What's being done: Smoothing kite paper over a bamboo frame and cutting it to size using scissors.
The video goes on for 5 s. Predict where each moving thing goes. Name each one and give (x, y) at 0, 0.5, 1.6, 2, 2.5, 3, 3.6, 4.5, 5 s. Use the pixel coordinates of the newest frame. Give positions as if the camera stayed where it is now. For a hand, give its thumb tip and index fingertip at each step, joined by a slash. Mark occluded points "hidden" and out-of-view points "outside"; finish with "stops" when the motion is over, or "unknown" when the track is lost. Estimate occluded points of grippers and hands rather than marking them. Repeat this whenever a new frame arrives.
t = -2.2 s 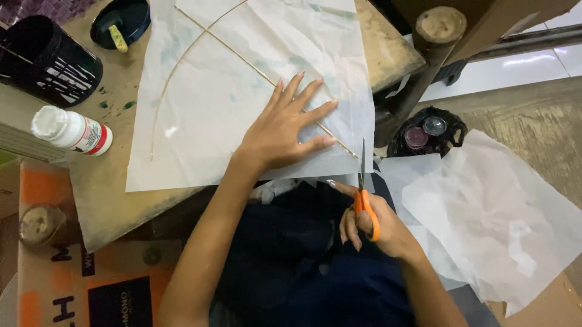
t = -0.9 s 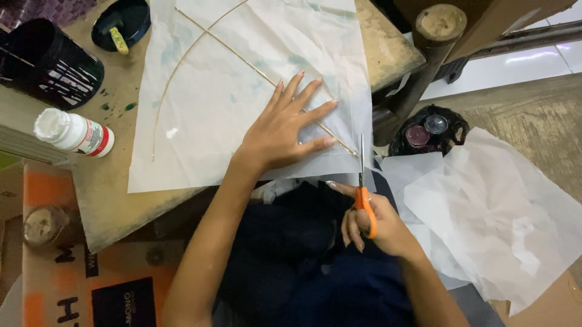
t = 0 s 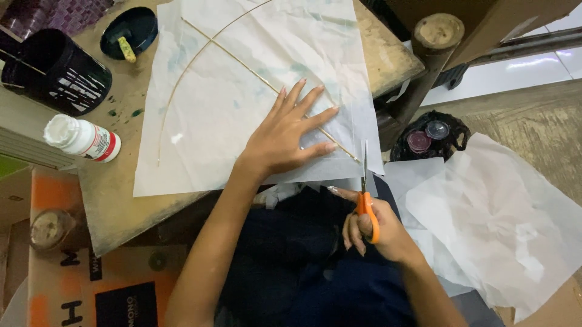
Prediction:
bamboo kite frame: (262, 79) (263, 80) (263, 83) (263, 93) stops
left hand: (336, 149)/(338, 111) (336, 150)/(337, 112) (331, 152)/(336, 112) (334, 166)/(340, 123) (335, 169)/(337, 126) (328, 156)/(333, 121) (330, 152)/(335, 118) (321, 137)/(329, 110) (321, 137)/(330, 114)
right hand: (359, 215)/(332, 193) (358, 210)/(329, 190) (360, 215)/(326, 188) (362, 220)/(327, 197) (366, 218)/(330, 198) (364, 219)/(331, 199) (367, 220)/(330, 195) stops

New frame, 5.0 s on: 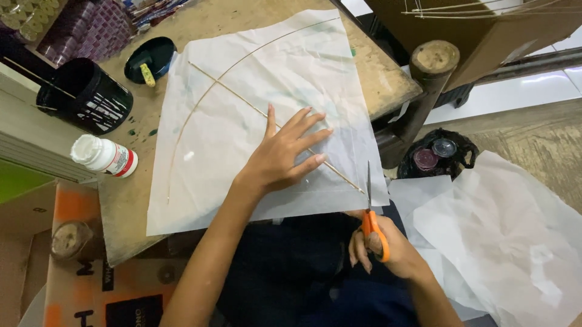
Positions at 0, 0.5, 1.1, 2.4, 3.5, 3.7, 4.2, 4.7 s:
left hand: (324, 157)/(332, 135) (324, 159)/(331, 136) (324, 160)/(332, 135) (324, 162)/(334, 140) (323, 165)/(329, 138) stops
right hand: (370, 236)/(333, 209) (367, 232)/(333, 212) (354, 234)/(334, 209) (365, 230)/(363, 262) (367, 235)/(365, 269) (356, 235)/(360, 261) (368, 231)/(363, 269) (351, 227)/(358, 254)

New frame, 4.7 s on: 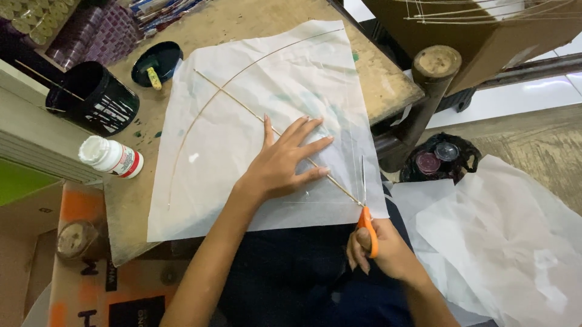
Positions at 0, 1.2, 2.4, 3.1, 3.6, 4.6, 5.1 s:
left hand: (328, 170)/(333, 141) (327, 172)/(333, 142) (320, 187)/(330, 157) (320, 159)/(327, 136) (323, 161)/(330, 136) (322, 161)/(328, 142) (321, 172)/(327, 147)
right hand: (353, 228)/(360, 255) (350, 219)/(361, 253) (366, 224)/(355, 253) (367, 233)/(342, 242) (360, 228)/(357, 255) (348, 221)/(364, 258) (361, 232)/(353, 255)

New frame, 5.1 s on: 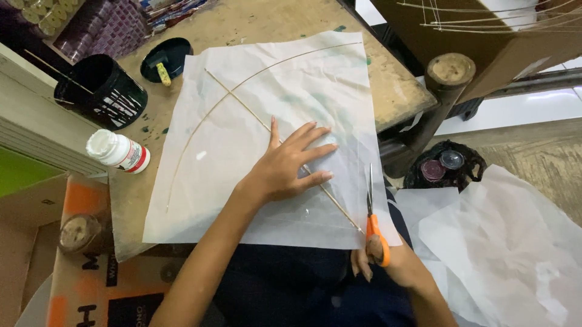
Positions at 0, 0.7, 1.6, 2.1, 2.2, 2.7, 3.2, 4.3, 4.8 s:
white kite paper sheet: (273, 138) (272, 139) (271, 149) (271, 148) (271, 148) (271, 149) (272, 150) (268, 154) (270, 155)
bamboo kite frame: (277, 138) (276, 139) (275, 148) (275, 148) (275, 148) (276, 149) (276, 151) stops
left hand: (331, 175)/(337, 150) (329, 180)/(336, 153) (330, 197)/(338, 163) (329, 176)/(335, 150) (330, 176)/(336, 149) (330, 178)/(337, 150) (330, 180)/(337, 152) (334, 165)/(339, 137) (334, 169)/(339, 141)
right hand: (371, 238)/(360, 260) (359, 228)/(355, 246) (365, 224)/(353, 254) (359, 224)/(361, 260) (360, 225)/(353, 255) (370, 230)/(362, 266) (372, 233)/(364, 276) (354, 231)/(353, 247) (367, 220)/(351, 233)

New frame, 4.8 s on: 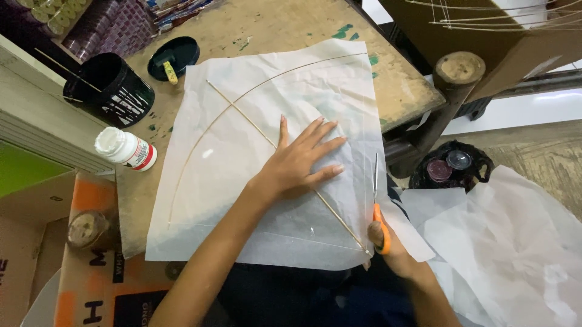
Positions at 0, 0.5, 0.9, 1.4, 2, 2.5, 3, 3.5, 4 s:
white kite paper sheet: (276, 153) (273, 158) (273, 158) (272, 166) (273, 167) (272, 165) (271, 169) stops
bamboo kite frame: (281, 153) (277, 159) (276, 158) (277, 165) (278, 167) (277, 165) (276, 170) stops
left hand: (341, 169)/(346, 140) (337, 177)/(343, 147) (338, 176)/(343, 148) (338, 187)/(343, 158) (341, 175)/(347, 145) (341, 177)/(346, 145) (341, 180)/(345, 147) stops
right hand: (374, 220)/(358, 233) (371, 224)/(339, 207) (361, 226)/(353, 240) (365, 224)/(368, 245) (369, 234)/(366, 256) (365, 227)/(365, 263) (368, 223)/(352, 204) (371, 223)/(350, 230) (379, 225)/(361, 238)

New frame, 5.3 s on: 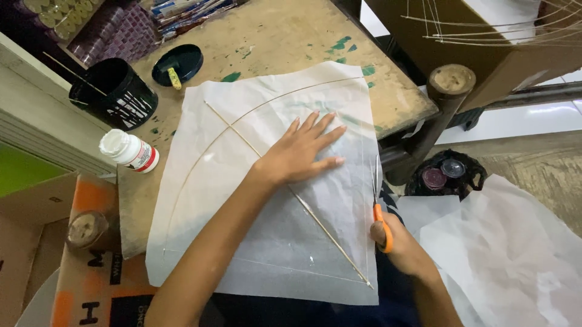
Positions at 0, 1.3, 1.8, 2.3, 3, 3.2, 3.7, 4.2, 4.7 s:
left hand: (342, 160)/(346, 127) (329, 140)/(318, 107) stops
right hand: (380, 221)/(379, 237) (376, 217)/(383, 236) (371, 215)/(382, 235) (368, 217)/(360, 235) (367, 216)/(379, 236) (366, 215)/(368, 237) (368, 216)/(377, 236) (370, 216)/(370, 240) (359, 222)/(375, 233)

